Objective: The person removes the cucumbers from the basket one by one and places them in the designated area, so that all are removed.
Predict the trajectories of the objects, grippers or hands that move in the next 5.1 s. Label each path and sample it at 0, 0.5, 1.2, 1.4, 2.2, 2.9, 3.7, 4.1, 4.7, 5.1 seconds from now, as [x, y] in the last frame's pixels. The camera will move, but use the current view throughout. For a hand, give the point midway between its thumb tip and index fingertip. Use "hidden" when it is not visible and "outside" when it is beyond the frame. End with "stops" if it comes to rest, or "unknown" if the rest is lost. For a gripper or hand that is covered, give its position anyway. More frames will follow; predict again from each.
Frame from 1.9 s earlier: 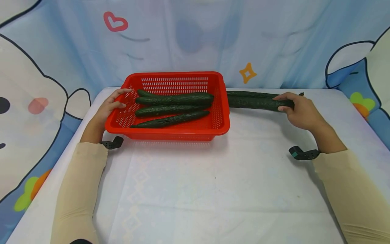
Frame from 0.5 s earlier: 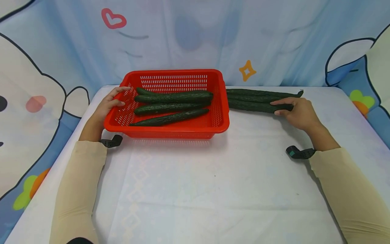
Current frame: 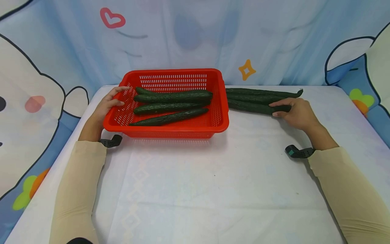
right hand: [281, 110] [279, 110] [281, 109] [281, 109] [272, 106] [235, 100] [207, 98] stops

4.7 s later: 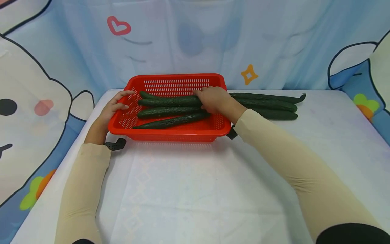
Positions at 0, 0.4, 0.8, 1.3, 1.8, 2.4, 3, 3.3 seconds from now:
right hand: [208, 102] [208, 102] [207, 98] [206, 94] [205, 92] [205, 95] [205, 91] [205, 90]

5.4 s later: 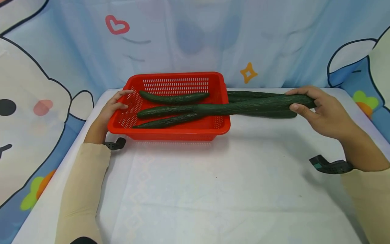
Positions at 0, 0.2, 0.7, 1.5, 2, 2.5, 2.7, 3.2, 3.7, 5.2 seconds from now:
thick dark green cucumber: [254, 106] [268, 103] [292, 93] [272, 109] [270, 111] [269, 114] [269, 116] [267, 118] stops
right hand: [296, 101] [310, 97] [336, 89] [305, 104] [301, 107] [300, 113] [299, 115] [297, 118] [297, 119] [288, 116]

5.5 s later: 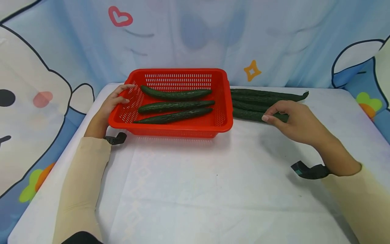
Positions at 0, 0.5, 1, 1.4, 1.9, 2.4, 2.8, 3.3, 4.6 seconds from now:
slightly curved dark green cucumber: [174, 117] [174, 117] [174, 117] [174, 117] [174, 117] [175, 119] [182, 122] [183, 123] [181, 119]
right hand: [273, 119] [231, 119] [209, 119] [205, 119] [203, 118] [204, 121] [205, 123] [205, 123] [201, 117]

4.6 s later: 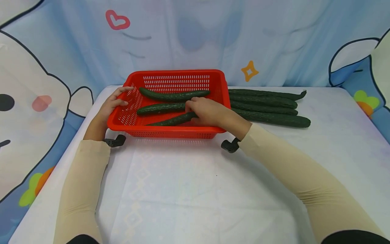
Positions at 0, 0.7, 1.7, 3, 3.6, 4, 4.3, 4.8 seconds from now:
slightly curved dark green cucumber: [180, 120] [176, 117] [171, 112] [169, 93] [178, 92] [205, 97] [239, 106] [269, 126]
right hand: [199, 118] [195, 112] [193, 109] [201, 93] [215, 94] [244, 100] [282, 108] [309, 126]

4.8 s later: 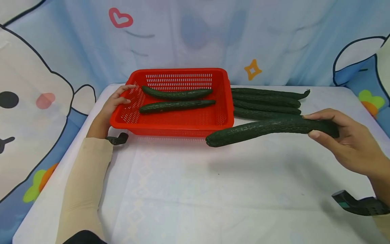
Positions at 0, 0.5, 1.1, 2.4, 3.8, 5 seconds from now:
slightly curved dark green cucumber: [272, 126] [282, 129] [272, 118] [272, 123] [269, 125] [243, 121]
right hand: [313, 126] [316, 129] [302, 122] [303, 125] [302, 127] [216, 107]

